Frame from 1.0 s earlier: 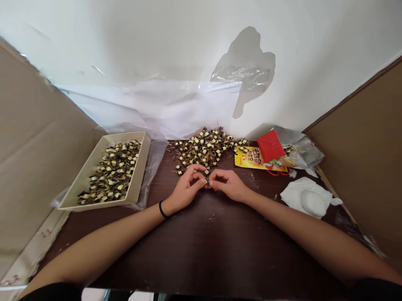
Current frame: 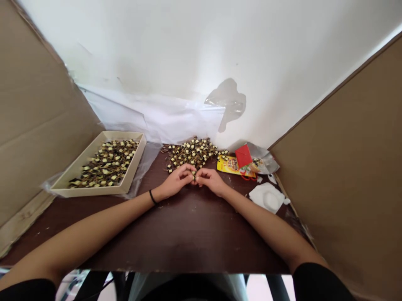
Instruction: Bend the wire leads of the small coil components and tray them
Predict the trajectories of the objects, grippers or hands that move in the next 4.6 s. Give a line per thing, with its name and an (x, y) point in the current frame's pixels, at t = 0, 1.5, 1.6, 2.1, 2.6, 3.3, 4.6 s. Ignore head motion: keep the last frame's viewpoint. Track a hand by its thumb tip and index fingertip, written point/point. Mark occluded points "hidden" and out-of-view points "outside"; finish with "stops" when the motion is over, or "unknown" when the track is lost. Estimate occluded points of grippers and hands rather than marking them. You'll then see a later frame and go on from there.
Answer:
right hand: (193, 181)/(196, 182) (199, 180)/(195, 185) (199, 180)/(195, 184) (199, 181)/(195, 183) (200, 169)/(199, 168) (195, 178)/(194, 172) (196, 178)/(195, 170)

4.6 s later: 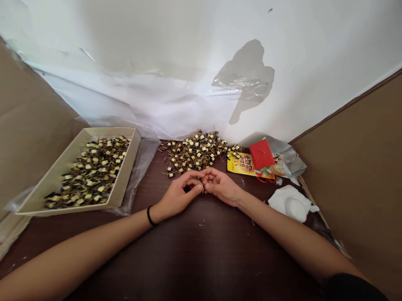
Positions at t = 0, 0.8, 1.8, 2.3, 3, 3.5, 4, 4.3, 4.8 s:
left hand: (204, 186)/(204, 178) (204, 187)/(204, 177) (204, 187)/(204, 177) (203, 187)/(203, 178) (202, 184)/(200, 173) (199, 186)/(197, 176) (198, 184)/(196, 176) stops
right hand: (204, 188)/(202, 175) (203, 189)/(201, 175) (203, 190)/(202, 176) (202, 189)/(202, 177) (199, 189)/(199, 181) (199, 190)/(197, 181) (203, 184)/(201, 185) (203, 184)/(201, 187) (202, 187)/(200, 193)

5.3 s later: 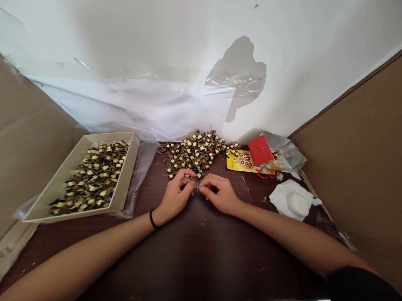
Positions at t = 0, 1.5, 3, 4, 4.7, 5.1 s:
right hand: (200, 188)/(200, 193) (200, 188)/(202, 193) (200, 188)/(196, 191) (200, 188)/(199, 183) (201, 189)/(202, 186) (200, 189)/(201, 186)

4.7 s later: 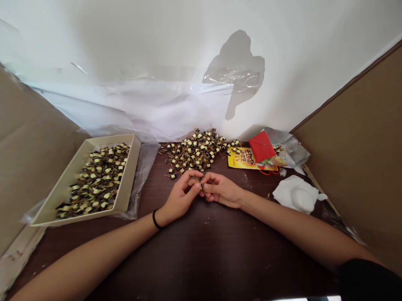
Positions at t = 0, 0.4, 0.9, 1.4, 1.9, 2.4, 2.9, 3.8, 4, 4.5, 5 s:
left hand: (203, 184)/(202, 177) (203, 184)/(203, 177) (203, 184)/(202, 177) (203, 183)/(202, 176) (201, 181)/(202, 178) (205, 186)/(205, 178) (206, 188)/(204, 180) (205, 190)/(205, 183) (206, 191)/(204, 182) (201, 180)/(200, 174) (203, 182)/(202, 186)
right hand: (203, 188)/(204, 185) (202, 188)/(203, 185) (202, 188)/(203, 185) (203, 183)/(202, 182) (202, 184)/(203, 187) (205, 180)/(206, 185) (207, 183)/(206, 190) (202, 182)/(201, 186) (201, 185)/(200, 185) (203, 183)/(201, 178) (202, 184)/(201, 173)

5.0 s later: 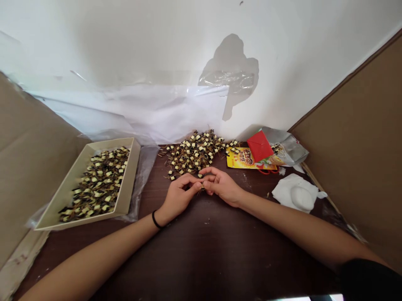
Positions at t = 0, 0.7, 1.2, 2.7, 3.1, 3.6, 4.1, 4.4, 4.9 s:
small yellow coil with wire leads: (202, 186) (200, 186) (200, 186) (200, 181) (195, 177) (192, 175) (195, 179) (200, 180) (200, 180)
left hand: (202, 183)/(202, 187) (199, 180)/(203, 185) (201, 179)/(202, 184) (203, 184)/(198, 180) (199, 178)/(193, 175) (195, 176)/(194, 170) (197, 179)/(195, 175) (201, 182)/(199, 177) (201, 181)/(199, 178)
right hand: (201, 185)/(200, 174) (200, 186)/(199, 175) (199, 186)/(199, 176) (204, 182)/(206, 184) (204, 181)/(206, 184) (215, 176)/(216, 192) (202, 179)/(202, 180) (202, 180)/(205, 185) (204, 178)/(207, 184)

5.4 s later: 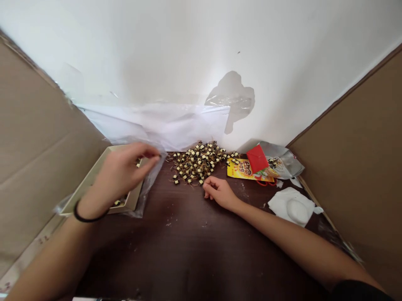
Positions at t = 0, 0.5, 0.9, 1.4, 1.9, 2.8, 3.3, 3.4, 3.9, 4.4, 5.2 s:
small yellow coil with wire leads: (201, 181) (201, 181) (201, 181) (201, 181) (201, 181) (194, 185) (195, 186) (196, 187) (195, 191) (196, 191) (197, 189)
left hand: (160, 159)/(161, 158) (157, 171)/(150, 168) (177, 181)/(178, 179) (190, 191)/(189, 205) (189, 191)/(202, 190) (191, 185)/(192, 185) (193, 187)/(196, 184) (196, 191)/(198, 185) (199, 195)/(194, 191) (198, 197)/(192, 193) (199, 192)/(200, 190)

